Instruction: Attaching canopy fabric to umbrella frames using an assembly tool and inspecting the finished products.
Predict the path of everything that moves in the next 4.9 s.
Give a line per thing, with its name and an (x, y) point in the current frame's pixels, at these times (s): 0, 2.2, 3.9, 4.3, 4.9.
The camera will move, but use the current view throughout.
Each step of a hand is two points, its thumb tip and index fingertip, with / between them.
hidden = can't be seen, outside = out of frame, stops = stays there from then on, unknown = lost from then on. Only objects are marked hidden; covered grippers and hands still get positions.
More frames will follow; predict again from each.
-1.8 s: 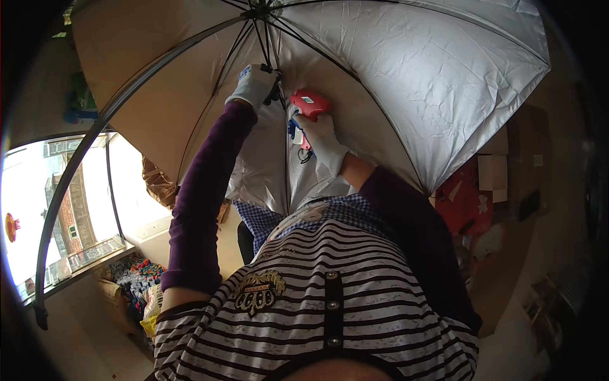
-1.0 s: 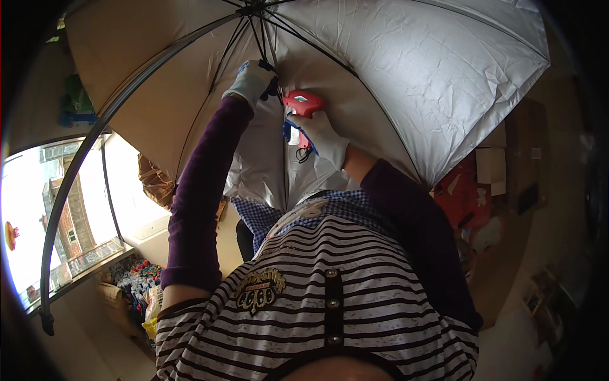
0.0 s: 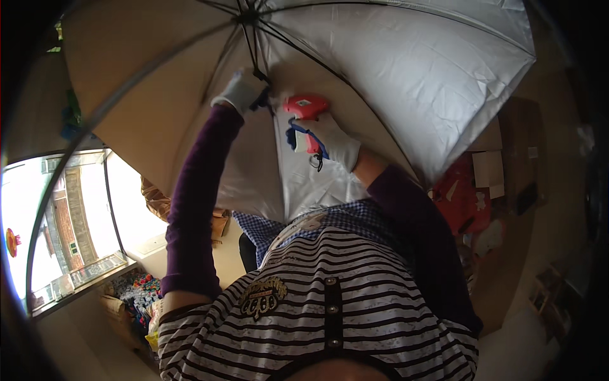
brown umbrella with silver lining: (285, 69) (87, 90) (218, 149) (216, 128) (203, 154)
left hand: (266, 82)/(270, 85) (75, 79)/(82, 78) (226, 171)/(228, 167) (220, 143)/(213, 140) (225, 157)/(226, 155)
right hand: (296, 133)/(295, 125) (393, 100)/(383, 97) (267, 149)/(271, 149) (247, 118)/(246, 100) outside

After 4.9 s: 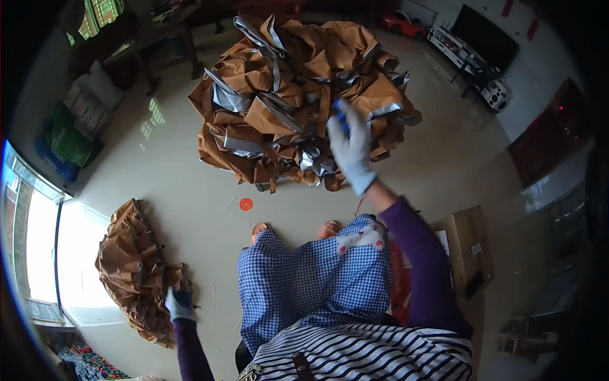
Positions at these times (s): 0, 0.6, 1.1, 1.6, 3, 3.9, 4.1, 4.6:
brown umbrella with silver lining: (152, 281) (183, 365) stops
brown umbrella with silver lining: (276, 110) (276, 105) (276, 154) (312, 234) (239, 305) (139, 247) (122, 270) (103, 256)
left hand: (176, 286)/(177, 284) (211, 282)/(215, 278) (203, 261)/(158, 242) (146, 296)/(138, 285) (183, 286)/(169, 271) (163, 278)/(164, 271) (163, 276)/(166, 260) (118, 257)/(120, 245)
right hand: (333, 121)/(340, 103) (249, 73)/(264, 67) outside outside (107, 173)/(164, 165) (113, 378)/(89, 349) (196, 320)/(204, 305) (166, 318)/(176, 318)

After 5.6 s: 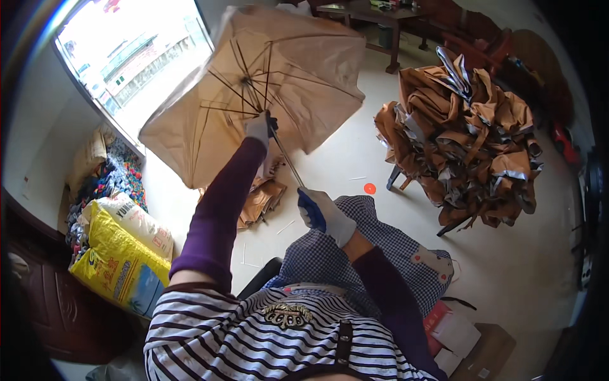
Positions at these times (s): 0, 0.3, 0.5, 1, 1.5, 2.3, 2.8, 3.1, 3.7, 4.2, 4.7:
brown umbrella with silver lining: (252, 95) (235, 87) (232, 86) (238, 57) (248, 31) (374, 46) (375, 36) (374, 27) (384, 26) (364, 43) (364, 108)
left hand: (269, 111)/(272, 116) (251, 93)/(256, 97) (241, 83)/(246, 86) (235, 57)/(235, 57) (238, 23)/(236, 30) (367, 42)/(362, 44) (365, 30)/(364, 33) (371, 23)/(369, 27) (388, 19)/(390, 25) (380, 31)/(381, 33) (375, 77)/(374, 79)
right hand: (304, 185)/(305, 204) (311, 199)/(309, 219) (317, 220)/(311, 239) (305, 247)/(294, 243) (404, 187)/(399, 177) (447, 233)/(446, 226) (422, 237)/(419, 233) (418, 237)/(414, 235) (413, 231)/(411, 230) (431, 239)/(435, 231) (431, 277)/(434, 271)

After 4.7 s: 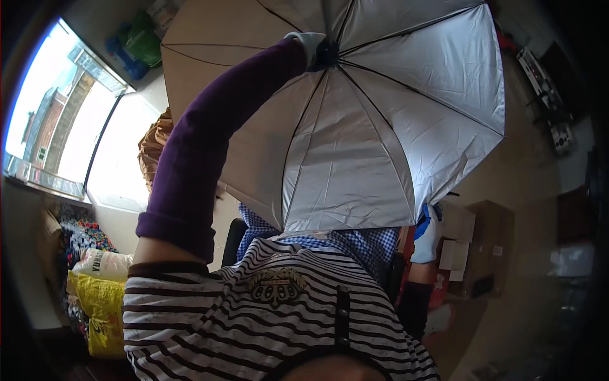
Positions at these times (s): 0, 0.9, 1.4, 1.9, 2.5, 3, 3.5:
brown umbrella with silver lining: (335, 81) (347, 86) (337, 86) (342, 79) (332, 79) (334, 85) (335, 79)
left hand: (338, 48)/(338, 51) (323, 141)/(305, 115) (323, 137)/(315, 127) (324, 137)/(318, 128) (316, 132)/(315, 126) stops
right hand: (430, 203)/(429, 196) (395, 131)/(406, 119) (377, 134)/(378, 128) (378, 132)/(381, 130) (445, 107)/(451, 101) (418, 249)/(420, 253) (416, 237)/(423, 248)

